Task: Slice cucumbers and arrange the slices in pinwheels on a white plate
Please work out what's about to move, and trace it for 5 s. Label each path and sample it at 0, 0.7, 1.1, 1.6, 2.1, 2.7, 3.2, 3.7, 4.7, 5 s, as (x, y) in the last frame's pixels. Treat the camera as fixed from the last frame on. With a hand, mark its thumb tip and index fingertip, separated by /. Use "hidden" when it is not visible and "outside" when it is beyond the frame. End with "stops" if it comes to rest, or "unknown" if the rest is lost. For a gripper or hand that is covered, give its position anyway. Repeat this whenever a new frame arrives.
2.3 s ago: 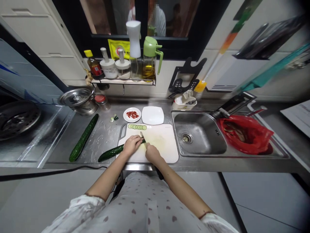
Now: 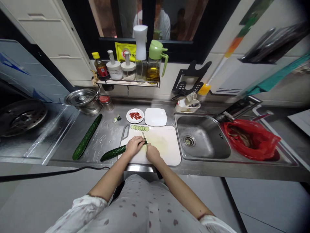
kitchen knife with black handle: (146, 144) (148, 146) (147, 144) (149, 150) (151, 152) (156, 151) (157, 151) (157, 150) (162, 149) (164, 149)
round cucumber slice: hidden hidden hidden hidden hidden (152, 146) (150, 144) (149, 137) (149, 129) (149, 129)
left hand: (144, 142)/(146, 141) (144, 142)/(146, 142) (144, 142)/(146, 142) (144, 142)/(146, 142) (144, 142)/(145, 142) (143, 139)/(145, 137) (151, 146)/(151, 141) (148, 137)/(149, 136) (147, 128)/(148, 128) (147, 132)/(147, 131)
right hand: (150, 151)/(148, 147) (151, 157)/(149, 153) (150, 153)/(148, 149) (154, 160)/(151, 156) (156, 163)/(153, 159) (163, 159)/(160, 157) (162, 157)/(158, 150) (165, 158)/(162, 152) (169, 158)/(167, 152) (170, 157)/(169, 150)

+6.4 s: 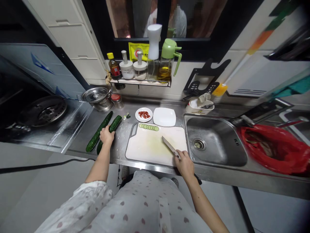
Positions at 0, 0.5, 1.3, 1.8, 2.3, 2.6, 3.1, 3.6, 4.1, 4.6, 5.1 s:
kitchen knife with black handle: (171, 148) (171, 147) (174, 147) (173, 145) (174, 146) (172, 146) (163, 151) (159, 150) (159, 151) (157, 149) (157, 149)
round cucumber slice: (156, 129) (156, 129) (156, 129) (157, 129) (157, 134) (151, 142) stops
left hand: (113, 131)/(109, 126) (112, 129)/(108, 124) (117, 128)/(113, 123) (156, 131)/(156, 126) (154, 132)/(156, 131) (151, 140)/(154, 141) (151, 144)/(151, 140) (150, 143)/(150, 139) stops
right hand: (177, 156)/(176, 150) (177, 155)/(176, 149) (178, 154)/(176, 151) (176, 152)/(175, 150) (177, 154)/(176, 153) (174, 153)/(173, 153) (169, 158)/(167, 159) (166, 159)/(164, 159) (167, 159)/(164, 158) (165, 156)/(161, 155) (165, 155)/(161, 153)

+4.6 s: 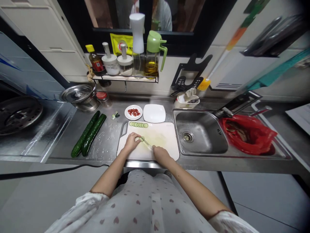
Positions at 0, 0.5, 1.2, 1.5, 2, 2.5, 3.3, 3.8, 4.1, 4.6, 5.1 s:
kitchen knife with black handle: (149, 146) (149, 146) (150, 144) (157, 145) (160, 142) (159, 142) (160, 142) (159, 142) (159, 142) (156, 145) (153, 148)
round cucumber slice: (142, 138) (142, 138) (142, 138) (142, 138) (136, 133) (131, 129) stops
round cucumber slice: (146, 126) (146, 126) (146, 126) (146, 126) (146, 126) (146, 126) (147, 125) (144, 138) stops
left hand: (140, 139)/(141, 137) (140, 139)/(141, 137) (141, 139)/(141, 136) (142, 139)/(142, 136) (135, 133)/(134, 132) (129, 129)/(130, 128) (146, 126)/(146, 123) (144, 135)/(147, 136) (145, 137)/(148, 137) (143, 141)/(143, 137) (143, 141)/(142, 137)
right hand: (157, 151)/(154, 151) (157, 151)/(153, 149) (158, 148)/(155, 148) (163, 152)/(162, 152) (163, 149)/(164, 149) (164, 149)/(164, 149) (164, 149)/(163, 149) (164, 149)/(163, 149) (164, 149)/(164, 148) (162, 153)/(161, 152) (160, 156)/(158, 154)

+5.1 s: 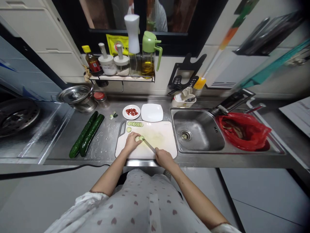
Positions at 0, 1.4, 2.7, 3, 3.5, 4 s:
kitchen knife with black handle: (151, 147) (148, 144) (147, 142) (150, 144) (156, 147) (162, 138)
right hand: (158, 154)/(156, 153) (156, 150)/(152, 149) (155, 145)/(153, 145) (160, 150)/(156, 149) (163, 153)/(162, 152) (167, 146)/(166, 144)

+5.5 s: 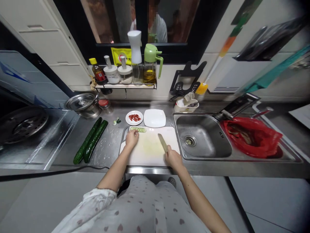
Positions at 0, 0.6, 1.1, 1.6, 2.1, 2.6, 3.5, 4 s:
kitchen knife with black handle: (164, 144) (164, 144) (164, 144) (162, 146) (153, 152) (152, 151) (151, 149) (150, 148)
round cucumber slice: (144, 130) (143, 130) (144, 142) stops
left hand: (137, 133)/(138, 131) (143, 131)/(144, 129) (145, 139)/(147, 139) (141, 142)/(142, 141) stops
right hand: (168, 154)/(167, 150) (169, 153)/(167, 150) (169, 154)/(167, 150) (167, 155)/(165, 151) (162, 162)/(159, 158) (162, 160)/(157, 156) (160, 158)/(157, 155) (159, 153)/(156, 151)

